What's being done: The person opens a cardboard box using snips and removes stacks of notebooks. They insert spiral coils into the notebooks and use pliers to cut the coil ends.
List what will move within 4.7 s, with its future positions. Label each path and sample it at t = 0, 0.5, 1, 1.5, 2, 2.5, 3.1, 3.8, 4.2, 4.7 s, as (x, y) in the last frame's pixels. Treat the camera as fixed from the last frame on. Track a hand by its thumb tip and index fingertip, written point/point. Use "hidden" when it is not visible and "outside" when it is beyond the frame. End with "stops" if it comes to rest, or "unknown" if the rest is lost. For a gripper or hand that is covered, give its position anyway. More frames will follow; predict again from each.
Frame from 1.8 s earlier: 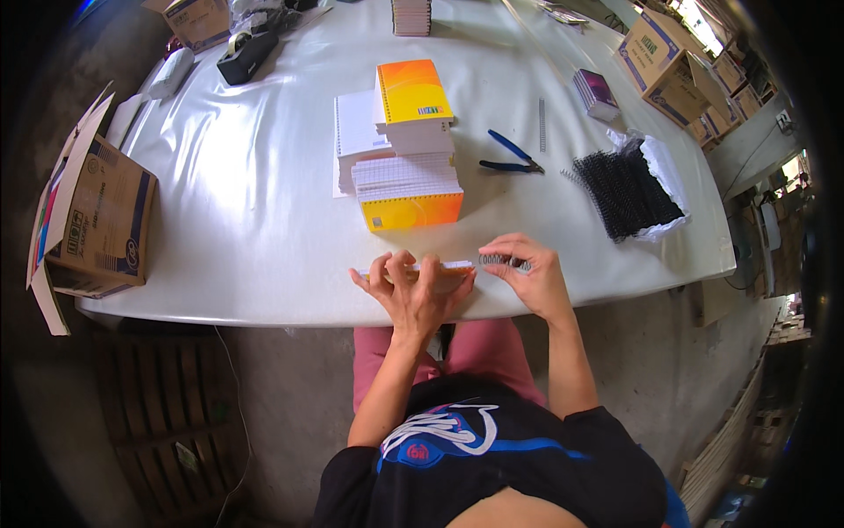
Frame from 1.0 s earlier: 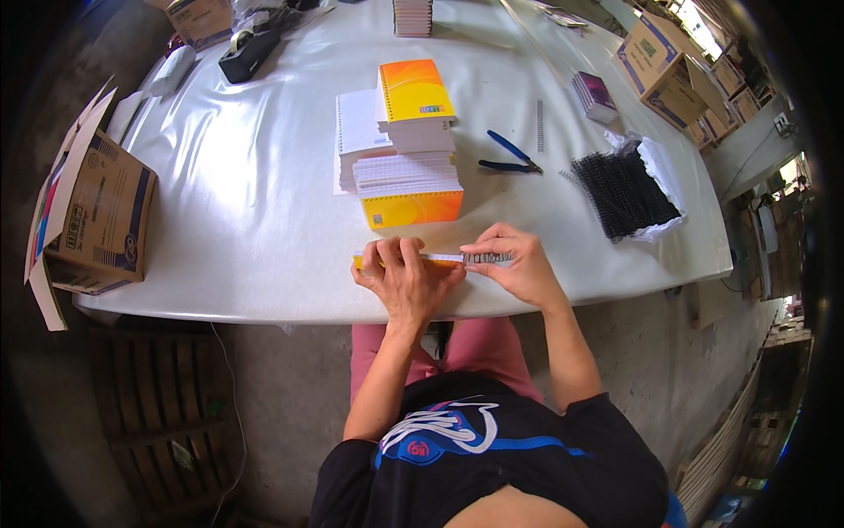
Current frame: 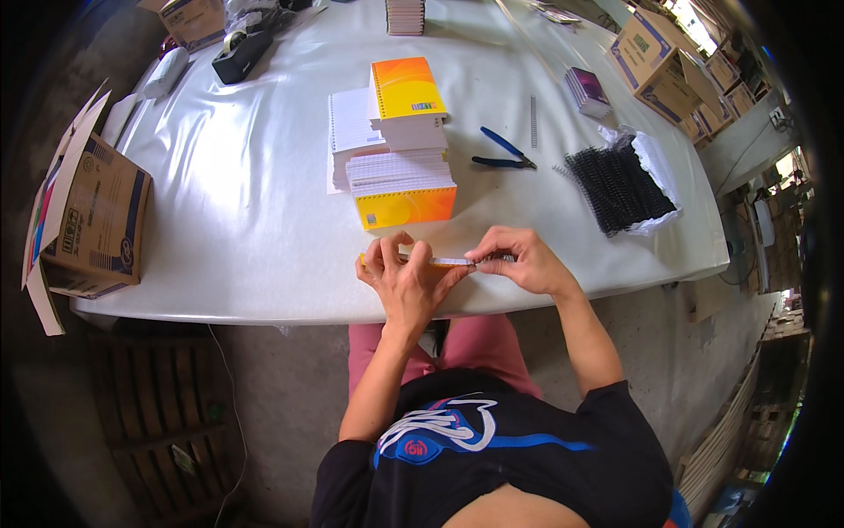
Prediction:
yellow-orange notebook: (417, 264) (417, 287) (409, 287) (421, 270) (429, 277) (430, 285) (438, 277) (443, 280) (442, 276) (446, 268)
black spiral coil: (504, 260) (498, 278) (509, 286) (502, 275) (522, 279) (518, 295) (515, 285) (518, 292) (519, 294) (524, 286)
black rubber pad: hidden hidden hidden hidden (443, 111) (436, 109) (517, 266) (498, 271) (537, 288) (493, 268)
left hand: (465, 267)/(426, 260) (438, 289)/(433, 300) (429, 291)/(427, 306) (458, 280)/(430, 250) (452, 286)/(427, 276) (458, 297)/(431, 283) (477, 283)/(438, 272) (477, 287)/(439, 272) (478, 286)/(441, 269) (480, 284)/(440, 265)
right hand: (480, 268)/(468, 256) (484, 287)/(473, 275) (489, 304)/(476, 296) (487, 282)/(484, 243) (514, 214)/(486, 201) (441, 120)/(430, 99) (498, 274)/(479, 255) (497, 273)/(486, 267) (524, 280)/(513, 276) (506, 272)/(494, 265)

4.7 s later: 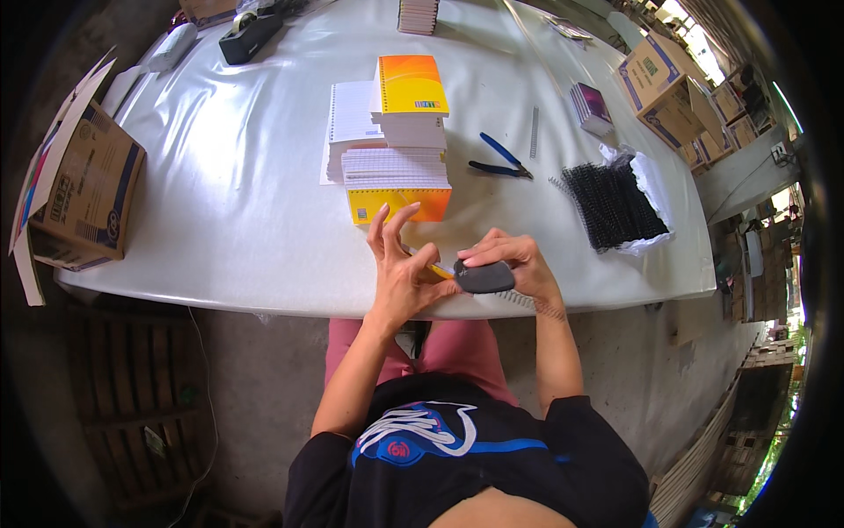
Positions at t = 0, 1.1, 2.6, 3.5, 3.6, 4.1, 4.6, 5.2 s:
yellow-orange notebook: (434, 271) (440, 274) (426, 258) (442, 250) (444, 251) (417, 250) (256, 251) (248, 250)
black spiral coil: (512, 297) (472, 284) (441, 248) (467, 234) (470, 237) (436, 236) (230, 245) (228, 239)
black rubber pad: (484, 276) (480, 265) (535, 225) stops
blue-handled pliers: (504, 162) (504, 162) (496, 180) (480, 299) (477, 299) (464, 302) (492, 254) (495, 273)
left hand: (466, 290)/(428, 267) (454, 280)/(401, 232) (413, 268)/(400, 252) (429, 271)/(435, 245) (435, 273)/(437, 246) (407, 261)/(373, 235) (253, 281)/(233, 263) (422, 205)/(423, 173)
right hand: (495, 281)/(483, 272) (464, 273)/(455, 254) (492, 183)/(522, 166) (469, 326)/(476, 283) (465, 326)/(471, 284) (461, 327)/(458, 284) (483, 255)/(490, 219) (544, 123)/(557, 114)

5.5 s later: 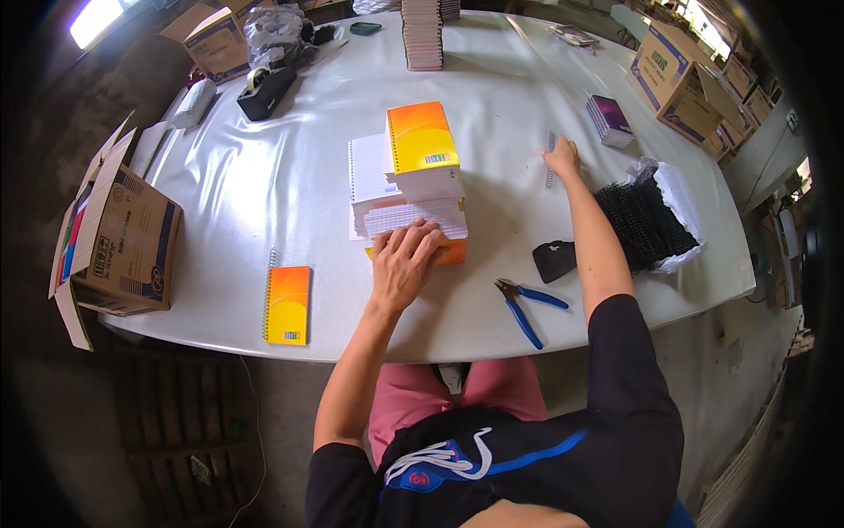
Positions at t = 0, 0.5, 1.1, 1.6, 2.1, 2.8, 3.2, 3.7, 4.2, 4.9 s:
yellow-orange notebook: (419, 251) (423, 276) (429, 303) (433, 297) (434, 297) (436, 318) (445, 318) (453, 312) (459, 317) (460, 308)
black spiral coil: (551, 158) (586, 172) (511, 297) (509, 302) (507, 315) (510, 341) (514, 354) (518, 352) (495, 342) (500, 308)
black rubber pad: (557, 259) (557, 259) (557, 259) (557, 259) (557, 259) (535, 308) (539, 331) (501, 328) (500, 307) (516, 276)
left hand: (440, 245)/(439, 231) (465, 279)/(454, 261) (475, 304)/(446, 285) (475, 300)/(446, 283) (476, 310)/(452, 287) (474, 336)/(445, 317) (480, 337)/(450, 319) (474, 328)/(448, 312) (476, 333)/(446, 302) (478, 317)/(436, 297)
right hand: (543, 153)/(558, 137) (597, 143)/(562, 130) (505, 299)/(499, 280) (495, 307)/(484, 289) (498, 311)/(483, 279) (529, 322)/(517, 301) (527, 334)/(508, 326) (500, 329)/(487, 323) (493, 313)/(477, 303) (532, 274)/(526, 238)

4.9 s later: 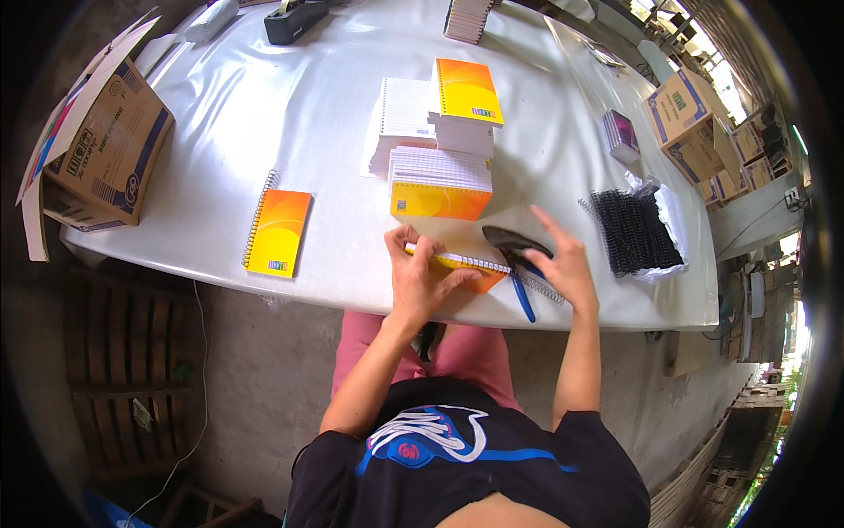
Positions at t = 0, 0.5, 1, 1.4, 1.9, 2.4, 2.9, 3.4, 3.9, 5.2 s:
yellow-orange notebook: (458, 268) (450, 272) (454, 271) (453, 279) (465, 285) (455, 285) (464, 286) (465, 292) (460, 235) (431, 222)
black spiral coil: (508, 271) (505, 266) (510, 270) (502, 284) (509, 300) (490, 295) (480, 289) (480, 292) (474, 222) (440, 200)
black rubber pad: (517, 247) (509, 243) (509, 243) (509, 243) (499, 243) (512, 298) (459, 262) (549, 204) stops
blue-handled pliers: (525, 285) (525, 285) (525, 285) (525, 285) (525, 285) (525, 285) (525, 285) (525, 285) (534, 284) (491, 283)
left hand: (476, 279)/(439, 251) (454, 280)/(436, 251) (456, 279)/(439, 258) (454, 285)/(439, 264) (468, 295)/(441, 263) (467, 290)/(422, 254) (469, 298)/(428, 254) (450, 273)/(431, 263) (440, 244)/(437, 224) (401, 221)/(390, 202)
right hand: (533, 249)/(535, 213) (462, 276)/(464, 265) (449, 276)/(460, 268) (466, 277)/(469, 271) (511, 267)/(502, 231) (507, 290)/(491, 286) (481, 269)/(458, 256) (549, 241)/(563, 210) (513, 296)/(529, 255) (483, 305)/(495, 269)

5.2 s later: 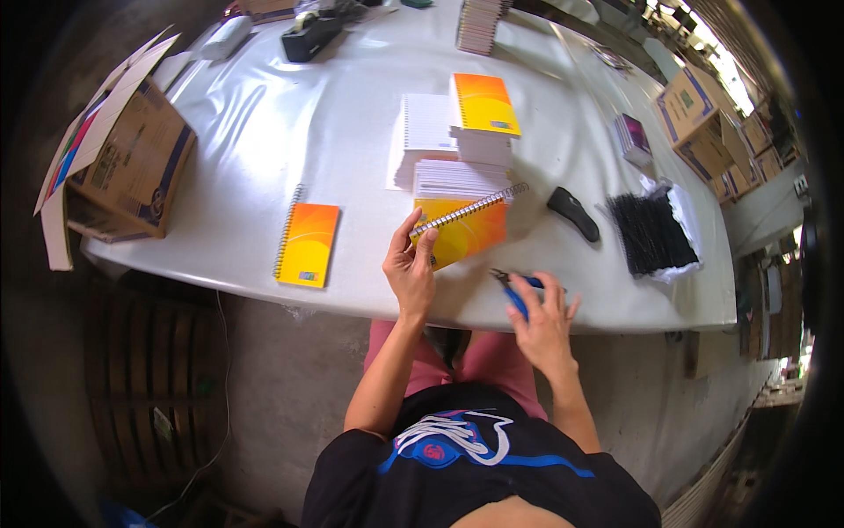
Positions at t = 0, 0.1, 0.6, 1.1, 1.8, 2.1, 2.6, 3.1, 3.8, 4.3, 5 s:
yellow-orange notebook: (460, 231) (451, 227) (302, 242) (310, 255) (310, 241) stops
black spiral coil: (468, 210) (455, 203) (299, 210) (334, 261) (330, 255) stops
yellow-orange notebook: (455, 207) (455, 207) (455, 207) (455, 207) (455, 207) (455, 207) (468, 211) (470, 215) (470, 207) (468, 214) (464, 220)
black spiral coil: hidden hidden hidden hidden hidden hidden hidden (610, 227) (505, 222) (515, 215) (491, 261)
blue-handled pliers: (518, 289) (543, 284) stops
left hand: (431, 230)/(420, 213) (415, 225)/(406, 207) (260, 249)/(230, 232) (337, 213)/(346, 206) (341, 259)/(328, 217) (338, 257)/(323, 214) (444, 213)/(458, 186) (453, 227)/(461, 195) (457, 205)/(417, 181) (460, 226)/(465, 183) (450, 226)/(468, 199)
right hand: (511, 312)/(522, 276) (524, 291)/(543, 252) (484, 207)/(517, 165) (483, 204)/(510, 181) (484, 213)/(485, 194) (483, 210)/(483, 195) (485, 225)/(480, 207) (611, 244)/(614, 228) (488, 226)/(490, 215) (492, 227)/(501, 216) (489, 277)/(505, 239)

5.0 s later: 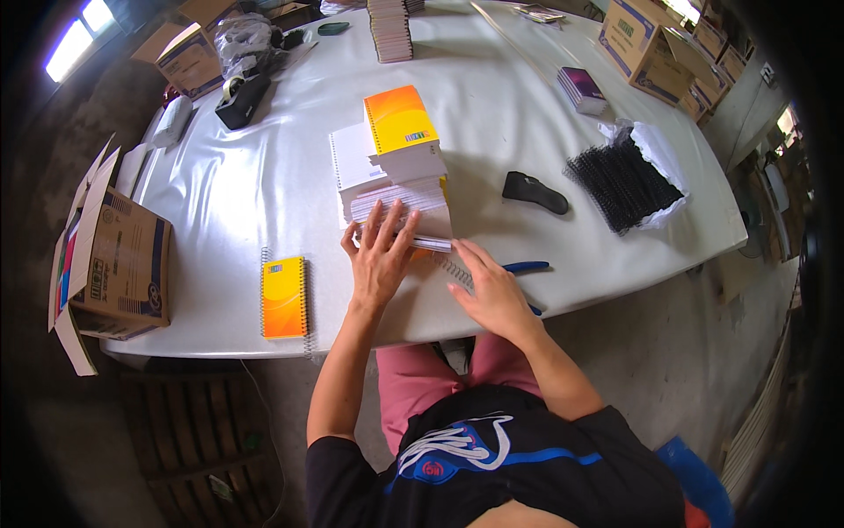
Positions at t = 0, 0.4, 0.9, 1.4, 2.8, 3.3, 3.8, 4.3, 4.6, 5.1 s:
yellow-orange notebook: (409, 244) (409, 235) (424, 286) (428, 289) (436, 288) (449, 286) (448, 292) (449, 288) (456, 278) (466, 275)
black spiral coil: (455, 271) (534, 254) (500, 268) (508, 282) (517, 278) (527, 285) (518, 307) (505, 295) (519, 296) (487, 272)
black rubber pad: (535, 193) (535, 193) (535, 193) (535, 193) (535, 193) (536, 187) (502, 292) (499, 264) (502, 279) (488, 236)
blue-handled pliers: (521, 277) (547, 257) (564, 248) stops
left hand: (410, 247)/(416, 216) (419, 241)/(419, 222) (470, 291)/(449, 272) (475, 287)/(442, 272) (477, 291)/(453, 271) (480, 293)/(448, 278) (479, 298)/(447, 287) (475, 296)/(438, 280) (482, 286)/(436, 259) (488, 286)/(423, 241)
right hand: (458, 286)/(463, 244) (527, 271)/(537, 241) (494, 270)/(486, 255) (489, 282)/(478, 276) (506, 279)/(490, 258) (553, 201)/(537, 181) (515, 285)/(507, 278) (499, 279)/(487, 269) (500, 269)/(492, 265) (485, 251)/(471, 242)

